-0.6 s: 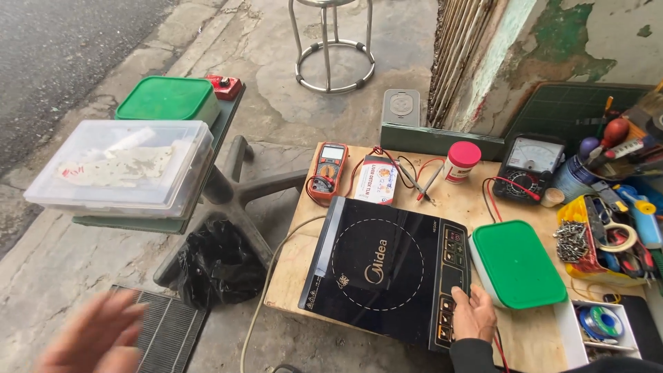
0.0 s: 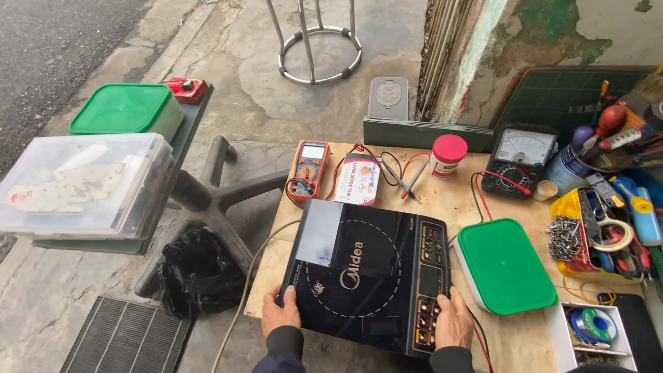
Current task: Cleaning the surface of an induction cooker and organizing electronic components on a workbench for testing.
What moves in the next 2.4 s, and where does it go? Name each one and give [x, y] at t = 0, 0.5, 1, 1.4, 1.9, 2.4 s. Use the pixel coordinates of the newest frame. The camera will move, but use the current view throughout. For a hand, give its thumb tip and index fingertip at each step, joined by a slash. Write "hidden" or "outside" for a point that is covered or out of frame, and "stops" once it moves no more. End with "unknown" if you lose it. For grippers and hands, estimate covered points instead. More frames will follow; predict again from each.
left hand: [289, 289]/[280, 289] [343, 288]/[305, 266] [408, 311]/[404, 288] [404, 247]/[379, 211] [409, 349]/[415, 346] [253, 330]/[258, 290]
right hand: [442, 299]/[452, 290] [527, 295]/[534, 262] unknown

